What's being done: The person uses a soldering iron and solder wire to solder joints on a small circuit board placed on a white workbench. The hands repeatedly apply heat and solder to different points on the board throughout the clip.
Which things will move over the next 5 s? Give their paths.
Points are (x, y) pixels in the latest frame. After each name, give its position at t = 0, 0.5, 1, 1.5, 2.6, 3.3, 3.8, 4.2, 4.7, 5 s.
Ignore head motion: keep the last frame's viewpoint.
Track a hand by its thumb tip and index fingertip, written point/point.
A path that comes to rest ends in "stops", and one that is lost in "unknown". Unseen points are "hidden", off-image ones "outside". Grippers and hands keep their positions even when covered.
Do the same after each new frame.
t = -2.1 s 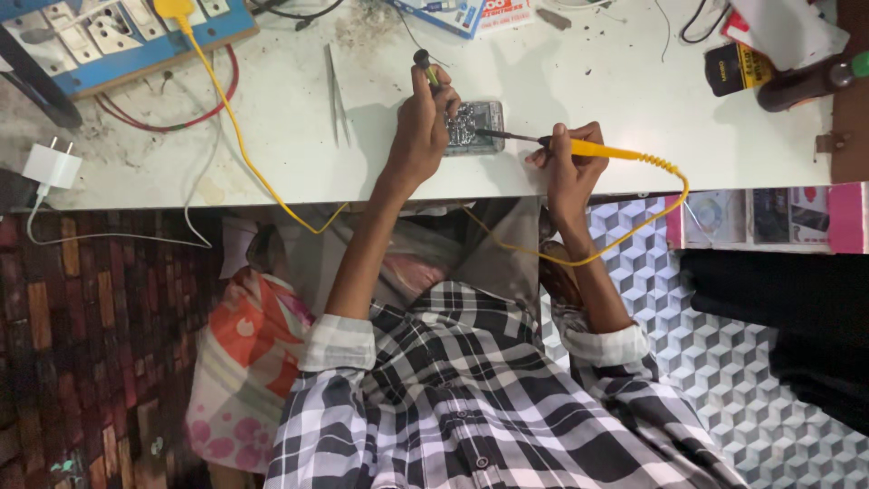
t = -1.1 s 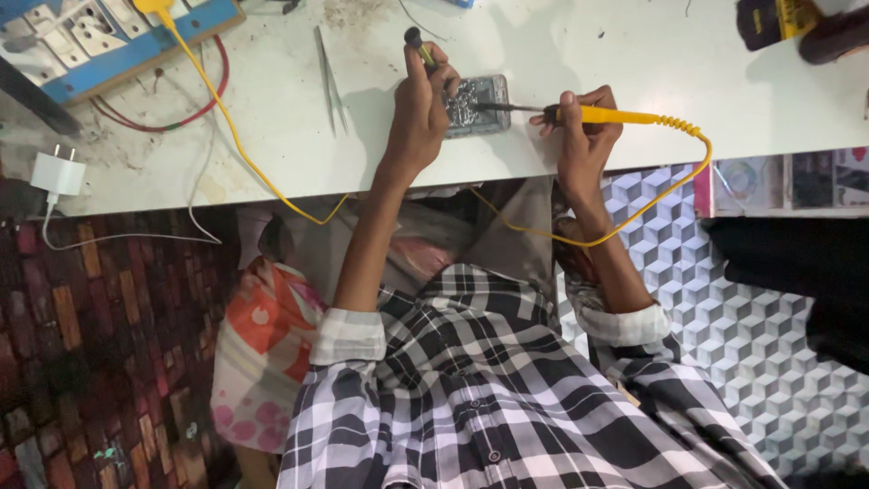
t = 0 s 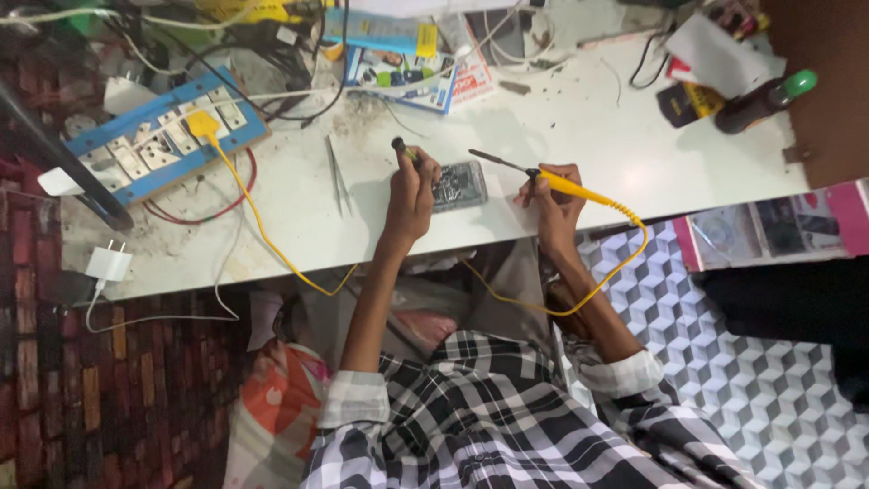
left hand: (428, 158)/(425, 158) (428, 159)/(430, 140) (425, 160)/(390, 125) (427, 160)/(406, 133) (425, 159)/(401, 130) (424, 158)/(399, 131) (426, 159)/(400, 134) (426, 156)/(401, 128) (422, 161)/(401, 128) (418, 164)/(397, 135)
right hand: (541, 177)/(544, 171) (547, 171)/(539, 181) (542, 176)/(540, 192) (535, 175)/(536, 187) (528, 180)/(530, 184) (528, 184)/(531, 186) (527, 182)/(527, 182) (523, 181)/(526, 182) (523, 179)/(529, 186) (542, 168)/(541, 179)

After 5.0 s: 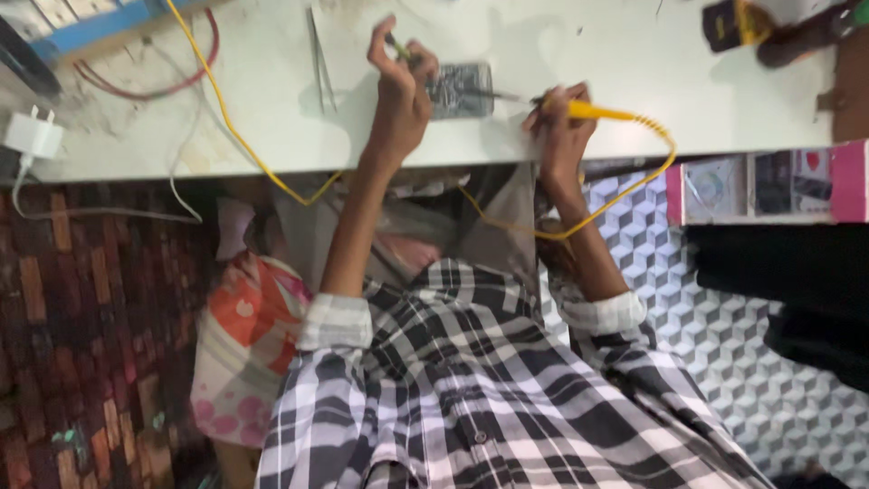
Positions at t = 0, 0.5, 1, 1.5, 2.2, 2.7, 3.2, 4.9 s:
green and black screwdriver: (402, 52) (399, 50) (396, 45) (327, 50) (376, 63) (441, 17) (422, 3) hidden
small dark circuit board: (451, 88) (451, 88) (451, 88) (451, 88) (418, 97) (413, 104) (417, 85) (430, 93)
left hand: (416, 68)/(397, 24) (415, 67)/(392, 25) (415, 66)/(390, 25) (359, 55)/(322, 30) (402, 79)/(387, 71) (430, 39)/(419, 16) (435, 17)/outside (407, 64)/(413, 66)
right hand: (555, 90)/(551, 103) (553, 84)/(549, 100) (551, 85)/(549, 103) (567, 83)/(558, 92) (565, 82)/(558, 98) (579, 79)/(570, 96) (567, 80)/(562, 95) (561, 89)/(557, 97)

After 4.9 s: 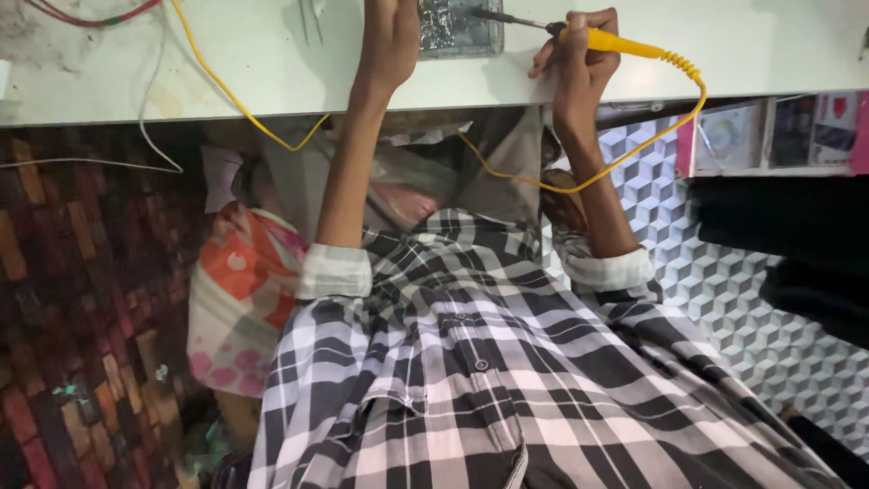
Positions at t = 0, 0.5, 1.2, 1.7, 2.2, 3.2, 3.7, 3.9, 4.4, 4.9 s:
yellow soldering iron: (597, 39) (611, 29) (587, 43) (599, 48) (594, 36) (590, 27) (581, 31) stops
small dark circuit board: (434, 19) (410, 5) outside stops
right hand: (581, 17)/(575, 28) outside/(587, 23) (564, 22)/(561, 47) (563, 22)/(549, 58) (578, 14)/(577, 32) (572, 4)/(570, 23) (560, 5)/(560, 25) (557, 5)/(558, 24) (561, 7)/(560, 24) (568, 1)/(564, 26)

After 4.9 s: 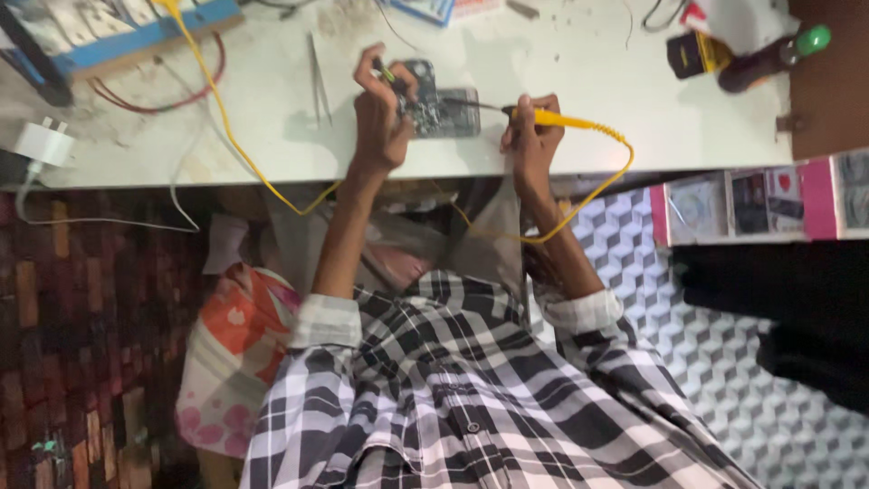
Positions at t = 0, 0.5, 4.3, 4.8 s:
left hand: (416, 103)/(378, 44) (417, 91)/(397, 60) unknown

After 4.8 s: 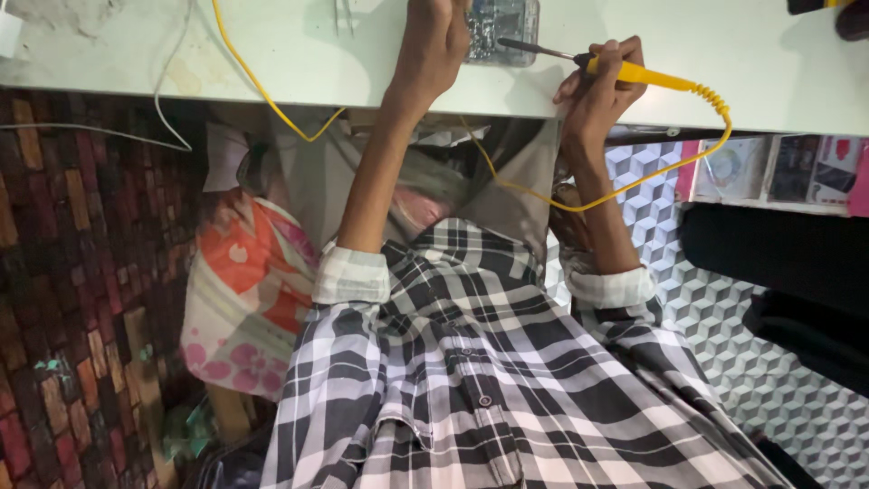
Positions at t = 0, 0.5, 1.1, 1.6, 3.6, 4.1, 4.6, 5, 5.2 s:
yellow soldering iron: (627, 72) (629, 64) (631, 64) (627, 68) (623, 75) (608, 76) (634, 67) (619, 58) (627, 62)
left hand: outside outside outside outside (467, 11)/outside unknown
right hand: (620, 44)/(607, 61) (620, 35)/(603, 51) (625, 39)/(607, 40) (616, 42)/(602, 57) (612, 50)/(599, 64) (589, 43)/(582, 60) (632, 40)/(615, 55) (610, 34)/(598, 52) (613, 37)/(601, 50)

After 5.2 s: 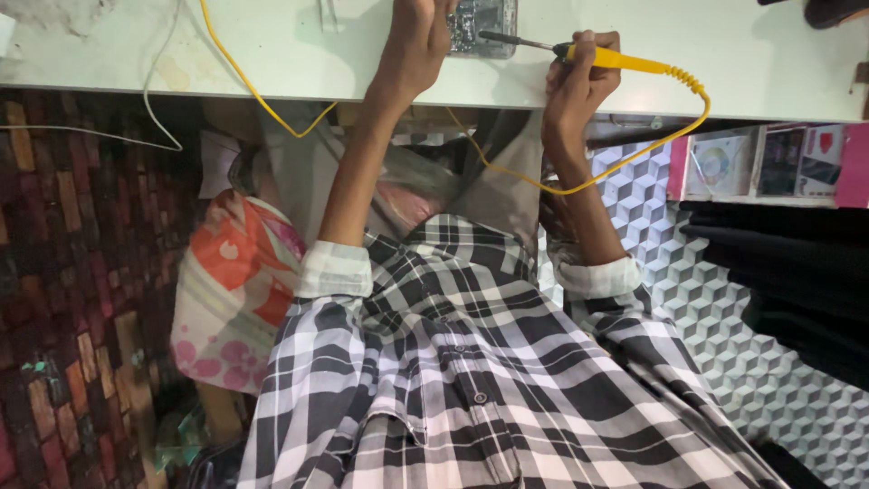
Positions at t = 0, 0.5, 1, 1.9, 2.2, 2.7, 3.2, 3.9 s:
yellow soldering iron: (603, 57) (590, 59) (594, 57) (599, 61) (597, 59) (597, 53) (599, 45) (596, 33)
left hand: (441, 1)/(441, 9) (434, 1)/(433, 1) outside outside/(450, 13) outside outside outside outside

